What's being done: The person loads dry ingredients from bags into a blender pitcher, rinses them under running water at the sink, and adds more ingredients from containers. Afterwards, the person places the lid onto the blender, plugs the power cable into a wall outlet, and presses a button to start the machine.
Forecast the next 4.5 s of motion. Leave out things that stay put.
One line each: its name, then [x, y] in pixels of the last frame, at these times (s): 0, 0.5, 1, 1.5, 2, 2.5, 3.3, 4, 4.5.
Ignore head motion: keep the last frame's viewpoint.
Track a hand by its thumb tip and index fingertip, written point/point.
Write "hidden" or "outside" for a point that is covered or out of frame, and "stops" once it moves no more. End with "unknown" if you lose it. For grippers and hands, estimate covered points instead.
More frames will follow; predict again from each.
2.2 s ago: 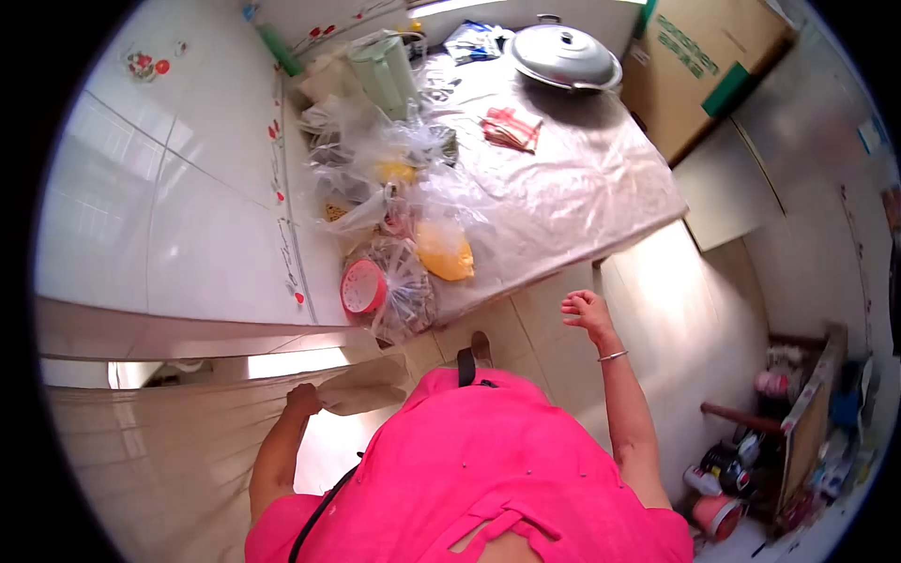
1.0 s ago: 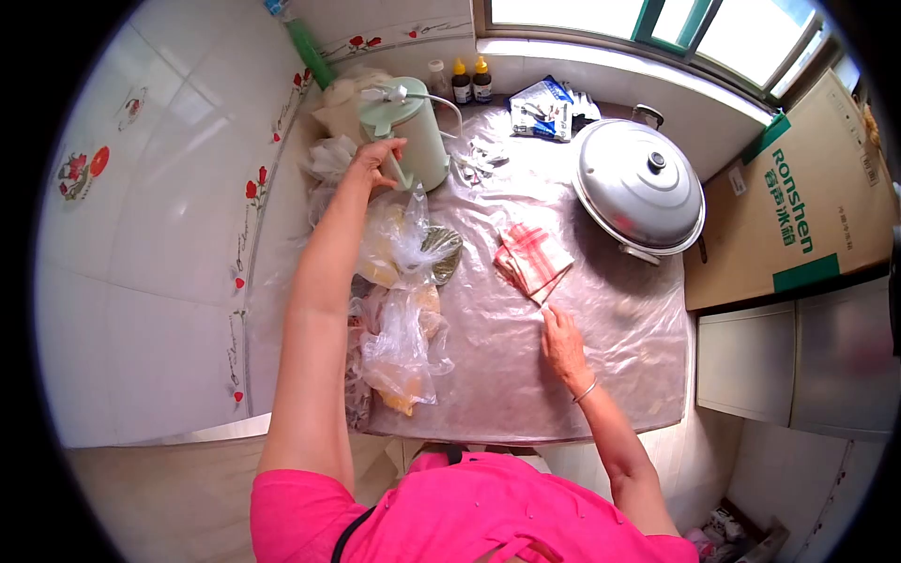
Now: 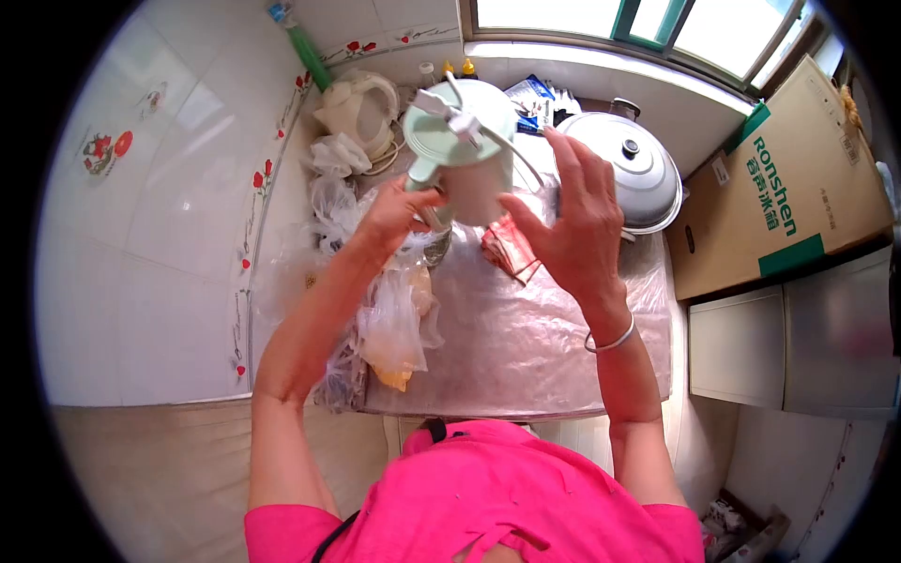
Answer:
mint green blender pitcher: [470, 172] [500, 314] [486, 360] [492, 354] [497, 357] [488, 354] [491, 352] [494, 349] [485, 352]
round mint green blender lid: [459, 122] [500, 302] [481, 361] [490, 349] [493, 347] [478, 358] [427, 352] [572, 339] [503, 369]
white power cable: [501, 142] [520, 239] [607, 224] [622, 287] [632, 288] stops
left hand: [439, 194]/[443, 184] [476, 368]/[483, 350] [455, 416]/[461, 397] [474, 407]/[474, 398] [474, 410]/[476, 396] [468, 416]/[471, 398] [464, 414]/[466, 401] [467, 419]/[469, 398] [435, 411]/[438, 377]
right hand: [510, 195]/[554, 134] [500, 307]/[514, 274] [581, 323]/[591, 304] [546, 354]/[548, 337] [543, 344]/[546, 319] [463, 411]/[462, 405] [483, 359]/[461, 346] [549, 359]/[548, 351] [437, 251]/[427, 240]

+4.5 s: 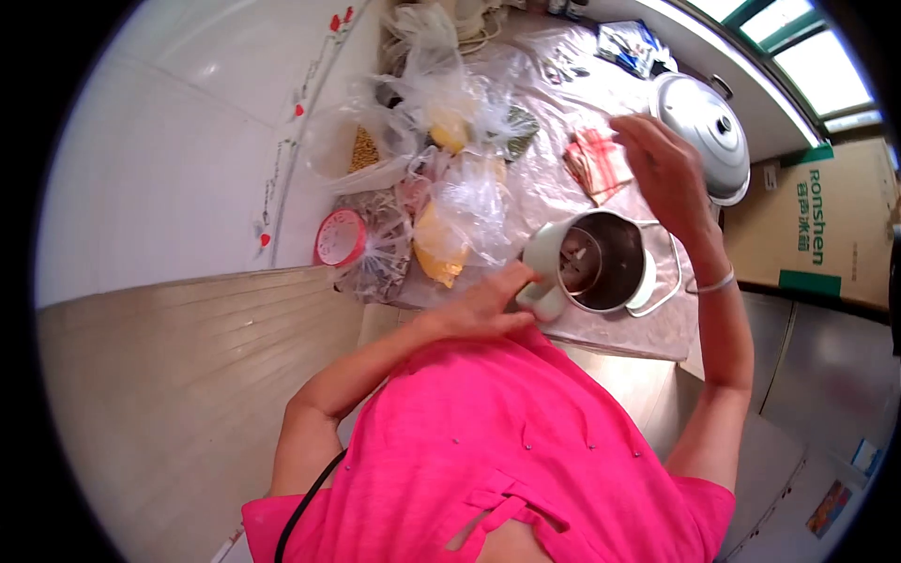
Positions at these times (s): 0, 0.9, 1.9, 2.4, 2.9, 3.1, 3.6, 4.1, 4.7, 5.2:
clear bag of soybeans: [360, 148] [364, 173] [361, 169] [366, 158] [370, 148] [363, 160] stops
clear bag of black beans: [387, 96] [387, 96] [387, 96] [387, 96] [387, 96] [391, 98] [394, 107] [406, 110] [411, 118] [402, 103]
handful of soybeans: hidden hidden [365, 158] [458, 161] [587, 256] [581, 260] stops
left hand: [530, 316]/[538, 277] [348, 221]/[348, 215] [345, 202]/[346, 198] [348, 198]/[350, 194] [369, 159]/[370, 146] [393, 109]/[394, 95] [372, 77]/[371, 77] [377, 76]/[382, 68] [381, 82]/[385, 79] [375, 72]/[376, 72]
right hand: [624, 141]/[619, 126] [364, 177]/[365, 170] [353, 146]/[360, 152] [437, 123]/[454, 152] [594, 236]/[598, 246] [579, 253]/[591, 246] [439, 118]/[454, 124] [387, 114]/[384, 111] [383, 118]/[385, 113] [375, 77]/[380, 82]

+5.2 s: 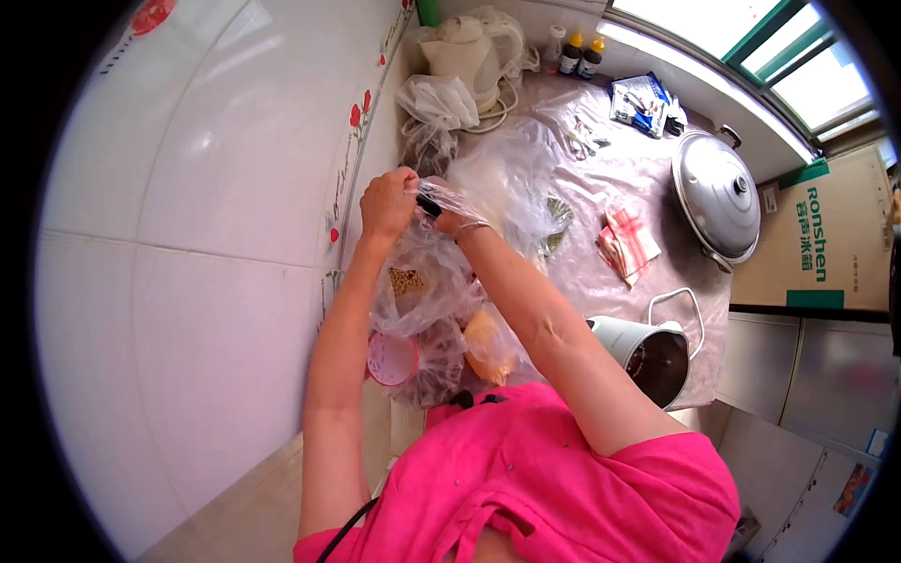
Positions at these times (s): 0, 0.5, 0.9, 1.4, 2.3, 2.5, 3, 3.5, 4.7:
clear bag of red peanuts: [466, 304] [466, 304] [466, 304] [466, 304] [466, 304] [466, 304] [466, 304] [466, 304] [478, 291]
handful of black beans: [428, 205] [434, 204] [456, 221] [626, 341] [637, 372] stops
left hand: [413, 182]/[413, 180] [419, 202]/[405, 173] [411, 202]/[395, 174] [444, 266]/[443, 244] [504, 318]/[498, 297] [496, 352]/[482, 328] [511, 299]/[497, 292] [563, 258]/[558, 241] [472, 293]/[456, 283]
right hand: [411, 184]/[417, 189] [426, 184]/[422, 190] [446, 195]/[447, 210] [626, 317]/[622, 338] [661, 375]/[665, 380] [606, 436]/[614, 437] [499, 394]/[502, 386] [488, 311]/[486, 296] [505, 314]/[504, 299]

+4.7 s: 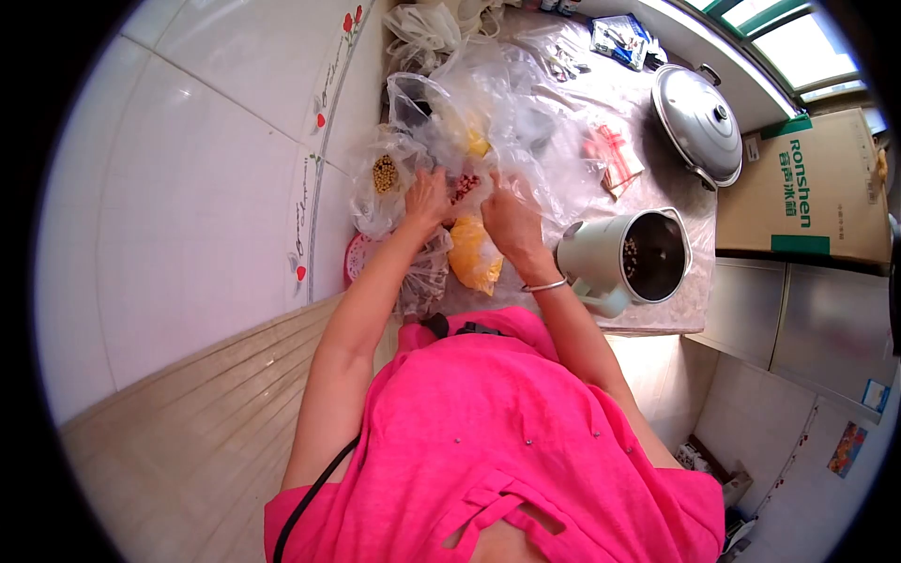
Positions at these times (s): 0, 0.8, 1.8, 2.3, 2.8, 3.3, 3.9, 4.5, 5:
mint green blender pitcher: [626, 258] [626, 258] [626, 258] [626, 258] [626, 258] [626, 258] [628, 251] [626, 253] [601, 317]
round mint green blender lid: [681, 274] [681, 274] [681, 274] [681, 274] [681, 274] [681, 274] [681, 270] [656, 254] [662, 245]
white power cable: [677, 215] [677, 215] [677, 215] [677, 215] [677, 215] [677, 215] [666, 223] [656, 222] [661, 205]
clear bag of red peanuts: [463, 189] [441, 186] [453, 185] [444, 182] [455, 173] [455, 206] stops
handful of soybeans: [631, 256] [631, 256] [631, 256] [631, 256] [631, 256] [638, 258] [647, 260] [646, 259] [622, 303]
handful of black beans: [632, 262] [632, 262] [632, 262] [632, 262] hidden hidden [641, 271] [642, 272] [621, 328]
handful of red peanuts: hidden hidden [460, 185] [447, 190] [447, 202] [534, 228] [639, 268] [638, 273] [607, 325]
left hand: [457, 189]/[440, 181] [424, 200]/[427, 172] [421, 201]/[421, 172] [414, 205]/[417, 174] [419, 208]/[422, 179] [536, 297]/[542, 268] [628, 315]/[619, 307] [629, 318]/[622, 307] [602, 396]/[598, 391]
right hand: [493, 194]/[491, 180] [438, 182]/[438, 176] [433, 200]/[438, 194] [447, 171]/[431, 180] [440, 174]/[448, 188] [666, 230]/[645, 245] [694, 284]/[702, 275] [650, 293]/[669, 262] [662, 275]/[676, 250]

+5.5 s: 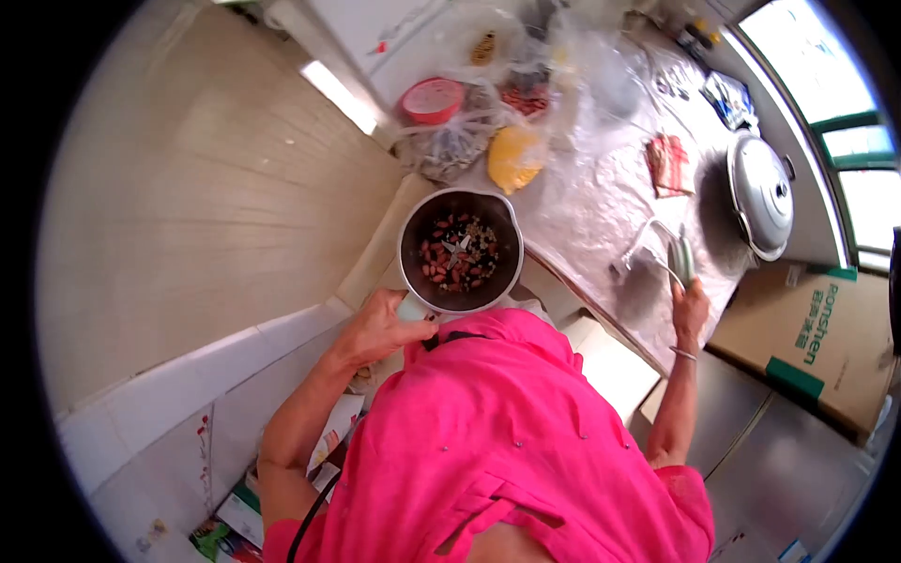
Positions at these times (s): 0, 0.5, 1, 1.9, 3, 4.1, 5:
mint green blender pitcher: [460, 251] [347, 293] [273, 341] [185, 270] [120, 266] [109, 322] [107, 325]
round mint green blender lid: [680, 260] [387, 279] [170, 329] [132, 128] [96, 194] [58, 311] [104, 327]
white power cable: [653, 228] [563, 259] [222, 291] [183, 135] [111, 183] [74, 295] [93, 321]
beige door curtain: [197, 204] [197, 204] [142, 259] [135, 118] [76, 195] hidden [71, 305]
handful of soybeans: [479, 242] [331, 296] [256, 342] [166, 264] [107, 256] [96, 318] [97, 334]
handful of black beans: [476, 265] [337, 318] hidden hidden hidden [97, 317] [98, 338]
handful of red peanuts: [446, 259] [309, 323] [247, 364] [159, 277] [101, 262] [90, 323] [90, 334]
left hand: [435, 326]/[437, 317] [319, 368]/[322, 347] [260, 392]/[258, 373] [162, 284]/[169, 284] [98, 260]/[107, 271] [89, 317]/[91, 320] [85, 319]/[88, 321]
right hand: [677, 285]/[688, 284] [456, 312]/[461, 274] [188, 311]/[198, 294] [142, 110]/[147, 109] [97, 168]/[99, 166] [58, 306]/[60, 299] [107, 316]/[105, 322]

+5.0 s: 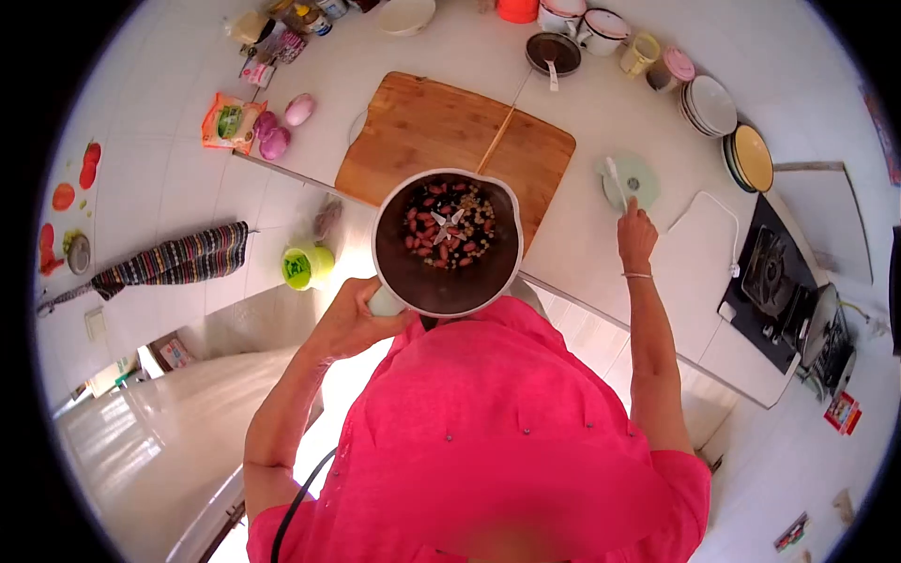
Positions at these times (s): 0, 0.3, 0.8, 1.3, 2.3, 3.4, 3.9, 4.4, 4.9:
mint green blender pitcher: [448, 242] [435, 249] [336, 337] [221, 404] [316, 499] outside outside outside outside
handful of soybeans: [476, 211] [462, 218] [343, 304] [212, 393] hidden hidden hidden hidden hidden
handful of black beans: [462, 201] [445, 208] [326, 296] [216, 398] hidden hidden hidden hidden hidden
handful of red peanuts: [436, 234] [426, 243] [324, 330] [213, 398] [323, 503] hidden outside outside outside
left hand: [414, 318]/[416, 299] [407, 330]/[407, 315] [352, 388]/[354, 369] [271, 420]/[255, 396] [350, 509]/[351, 504] outside outside outside outside
right hand: [625, 213]/[636, 196] [615, 227]/[633, 204] [332, 334]/[287, 283] [209, 449]/[155, 391] [286, 489]/[290, 491] outside outside outside outside

